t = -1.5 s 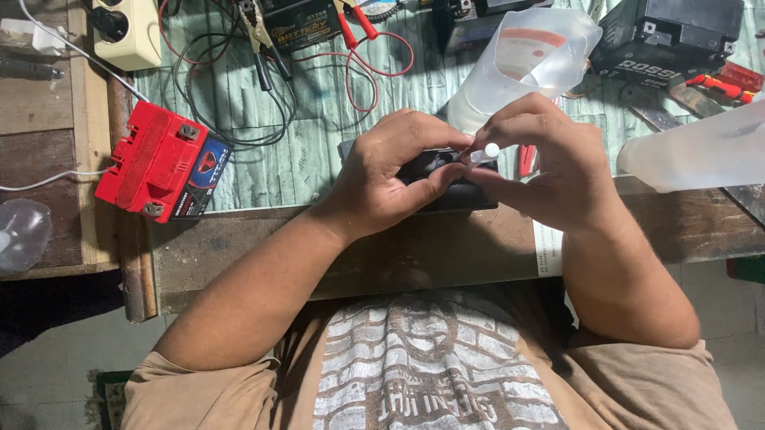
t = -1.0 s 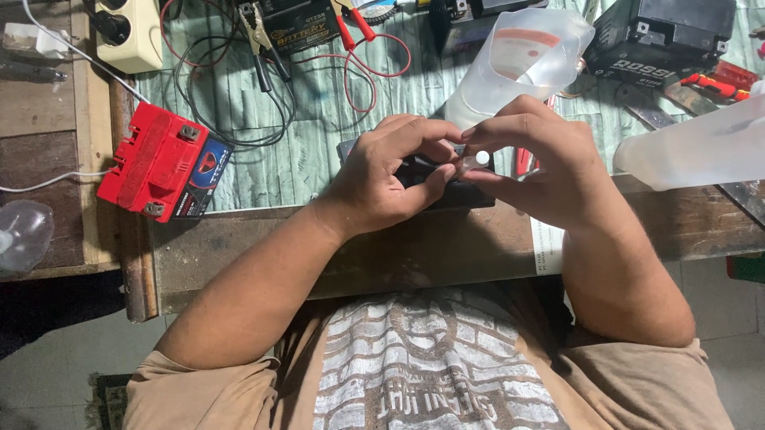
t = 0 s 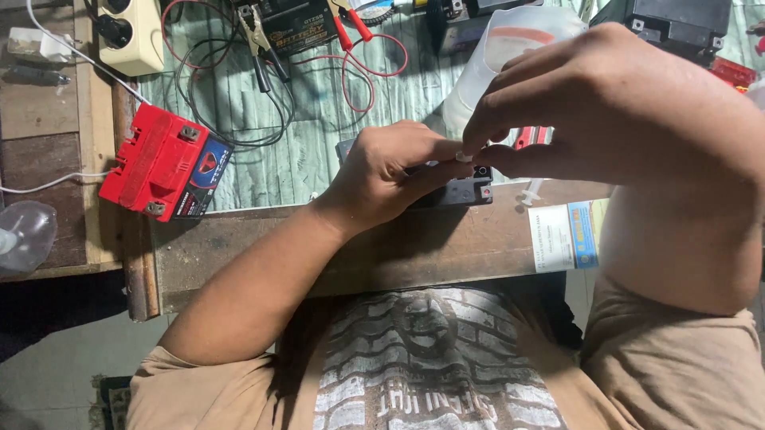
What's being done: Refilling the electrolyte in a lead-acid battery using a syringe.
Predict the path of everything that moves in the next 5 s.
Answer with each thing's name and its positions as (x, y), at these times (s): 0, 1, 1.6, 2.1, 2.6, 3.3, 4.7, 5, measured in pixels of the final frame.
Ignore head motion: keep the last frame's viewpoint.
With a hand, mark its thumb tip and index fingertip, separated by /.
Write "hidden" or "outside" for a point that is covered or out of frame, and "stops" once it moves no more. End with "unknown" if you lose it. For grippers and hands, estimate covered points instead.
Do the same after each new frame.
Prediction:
right hand: (475, 154)/(469, 163) (465, 151)/(474, 165) (464, 160)/(478, 161) (464, 160)/(481, 160) (465, 162)/(476, 160) (460, 142)/(485, 146) unknown

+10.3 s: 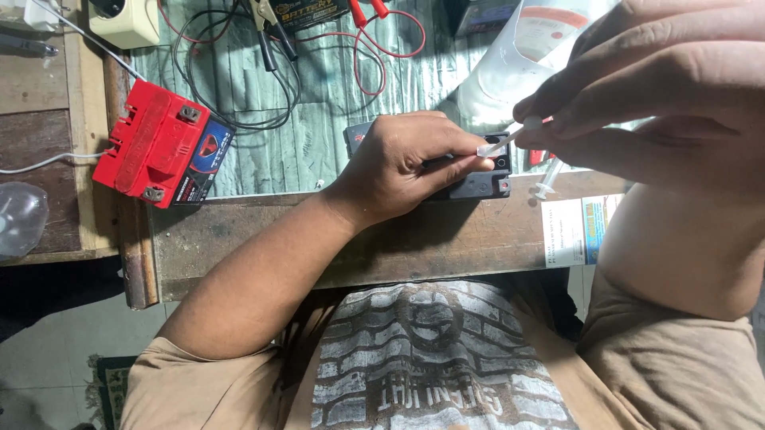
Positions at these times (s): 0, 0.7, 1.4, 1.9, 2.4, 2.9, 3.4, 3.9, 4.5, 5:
long thin syringe with white plunger: (496, 146) (495, 148) (494, 147) (511, 141) (508, 143) (493, 149) (498, 147) (512, 140) (514, 138) (550, 130)
left hand: (481, 167)/(492, 156) (487, 169)/(495, 147) (491, 168)/(496, 152) (491, 167)/(499, 152) (490, 166)/(496, 148) (489, 167)/(493, 153) (491, 166)/(495, 149) (487, 168)/(498, 156) (481, 178)/(489, 125) (436, 140)/(472, 90)
right hand: (522, 141)/(548, 122) (504, 154)/(535, 116) (498, 147)/(520, 124) (535, 116)/(592, 107) (532, 123)/(574, 110) (493, 148)/(518, 139) (501, 145)/(515, 135) (537, 106)/(571, 115) (491, 174)/(574, 99) (508, 148)/(641, 80)

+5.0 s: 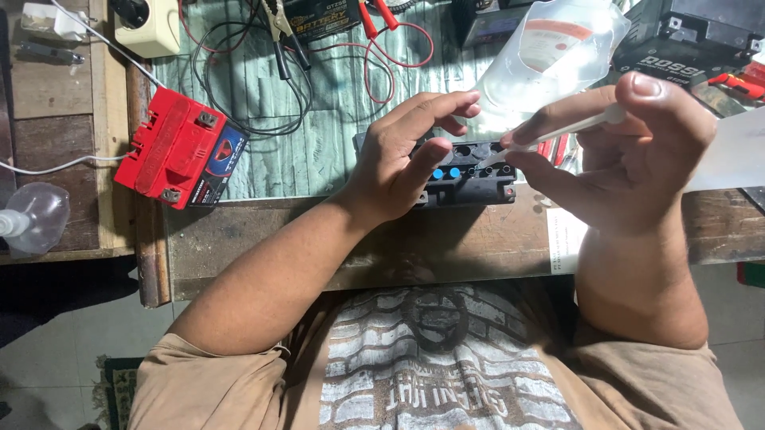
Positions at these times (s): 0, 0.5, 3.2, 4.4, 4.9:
long thin syringe with white plunger: (547, 136) (575, 104) (598, 34) (580, 44) (596, 31)
right hand: (508, 153)/(631, 89) (523, 127)/(695, 41) outside (614, 3)/outside outside/(662, 38)

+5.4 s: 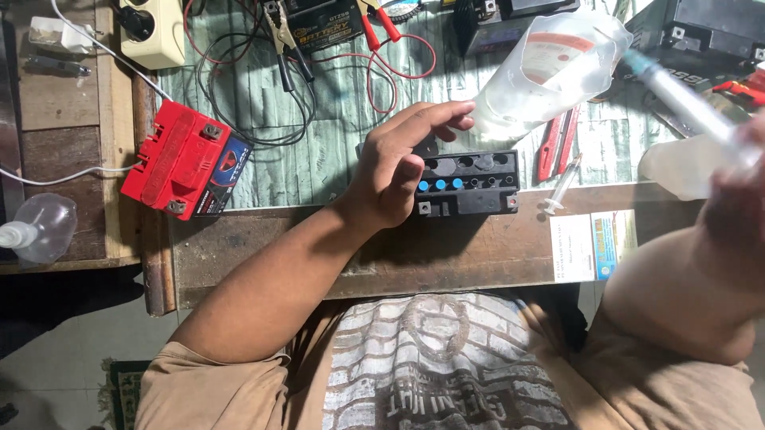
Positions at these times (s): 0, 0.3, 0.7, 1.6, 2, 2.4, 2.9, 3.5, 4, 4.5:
long thin syringe with white plunger: (627, 124) (642, 180) (645, 176) (605, 162) (612, 148) stops
small blue cell cap: hidden hidden hidden hidden (397, 179) (404, 174) (414, 168) (466, 183) (485, 182) hidden
left hand: (409, 170)/(471, 111) (418, 165)/(472, 106) (411, 129)/(440, 126) (364, 174)/(367, 180) (404, 172)/(402, 168) (440, 176)/(441, 171) (428, 154)/(417, 149) (472, 172)/(470, 173) (490, 173)/(486, 173) (490, 185)/(497, 164)

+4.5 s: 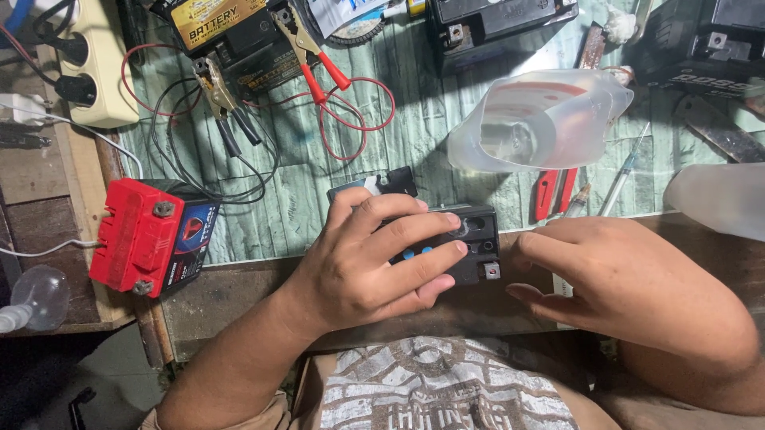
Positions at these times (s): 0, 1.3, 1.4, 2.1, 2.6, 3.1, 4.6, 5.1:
short clear syringe: (575, 204) (575, 204) (575, 204) (575, 204) (575, 204) (567, 224) (517, 237) (522, 241)
left hand: (451, 268)/(457, 248) (446, 300)/(444, 258) (445, 300)/(444, 261) (351, 234)/(344, 232) (334, 223)/(301, 252) (348, 226)/(344, 228) (353, 227)/(348, 234) (351, 258)/(357, 248)
right hand: (515, 296)/(519, 269) (536, 281)/(538, 263) (546, 275)/(562, 261) (561, 270)/(567, 275) (566, 260)/(567, 253) (609, 245)/(567, 222) (514, 271)/(564, 277) (536, 264)/(579, 274)

